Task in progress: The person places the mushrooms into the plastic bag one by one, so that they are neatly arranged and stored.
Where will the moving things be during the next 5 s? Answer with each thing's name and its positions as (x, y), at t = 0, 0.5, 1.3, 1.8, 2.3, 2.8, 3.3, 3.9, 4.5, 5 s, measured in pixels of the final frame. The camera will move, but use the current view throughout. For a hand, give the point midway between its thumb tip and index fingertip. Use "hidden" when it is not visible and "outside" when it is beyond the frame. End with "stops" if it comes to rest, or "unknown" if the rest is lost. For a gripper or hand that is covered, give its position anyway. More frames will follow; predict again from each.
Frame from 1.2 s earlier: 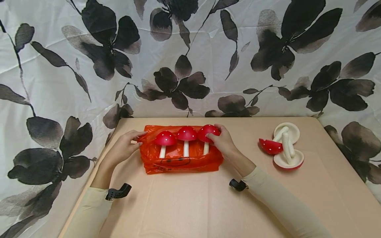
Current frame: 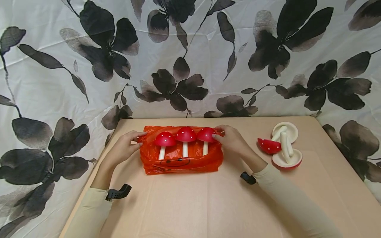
red-capped toy mushroom: (287, 155) (287, 155) (287, 155) (287, 155) (287, 155) (287, 155) (287, 158) (278, 162) (260, 158) (260, 157)
right hand: (213, 133) (224, 132) (237, 135) (253, 134) (270, 132) (279, 132) (281, 140) (279, 147) (270, 151) (268, 155)

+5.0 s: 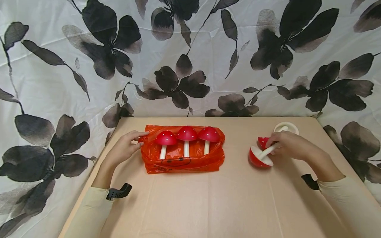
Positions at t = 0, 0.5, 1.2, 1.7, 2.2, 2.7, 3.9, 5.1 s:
red-capped toy mushroom: (263, 155) (261, 158) (251, 147) (240, 133) (221, 124) (207, 120) (181, 129) (162, 142)
right hand: (270, 153) (269, 157) (259, 150) (243, 136) (222, 129) (208, 124) (179, 133) (159, 145)

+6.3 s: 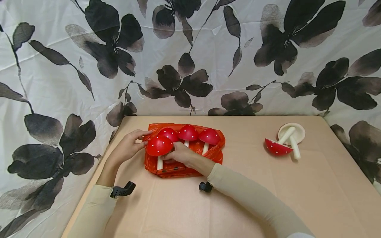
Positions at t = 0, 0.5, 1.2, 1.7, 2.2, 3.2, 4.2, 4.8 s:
right hand: (158, 154) (157, 152) (158, 145) (161, 148) (173, 147) (207, 138) (242, 134) (264, 133)

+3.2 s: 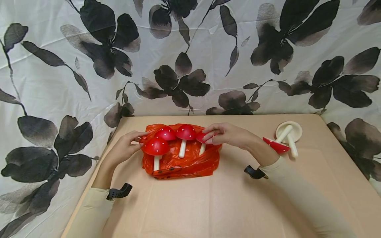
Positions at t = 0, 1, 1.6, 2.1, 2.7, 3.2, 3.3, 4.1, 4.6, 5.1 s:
red-capped toy mushroom: (278, 142) (278, 142) (278, 142) (278, 142) (278, 142) (278, 144) (277, 144) (276, 145) (275, 142) (268, 136)
right hand: (205, 138) (239, 134) (262, 132) (275, 135) (280, 139) (280, 142) (280, 143) (279, 143) (277, 141) (272, 138)

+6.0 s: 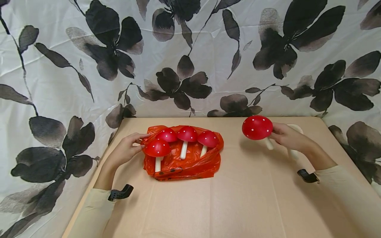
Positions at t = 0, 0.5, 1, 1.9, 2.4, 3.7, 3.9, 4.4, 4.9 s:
red-capped toy mushroom: (259, 130) (248, 124) (230, 126) (189, 134) (184, 143) (182, 149) (182, 151) stops
right hand: (263, 134) (249, 127) (230, 128) (188, 136) (181, 144) (182, 145) (183, 145) (186, 152) (197, 161)

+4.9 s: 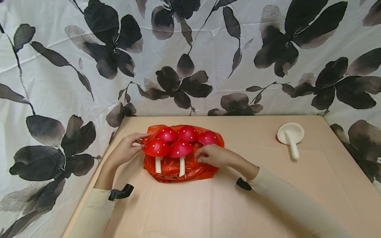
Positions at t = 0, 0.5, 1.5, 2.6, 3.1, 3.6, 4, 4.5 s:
right hand: (196, 162) (197, 172) (179, 169) (177, 168) (177, 171) (185, 172) (195, 175) (213, 165)

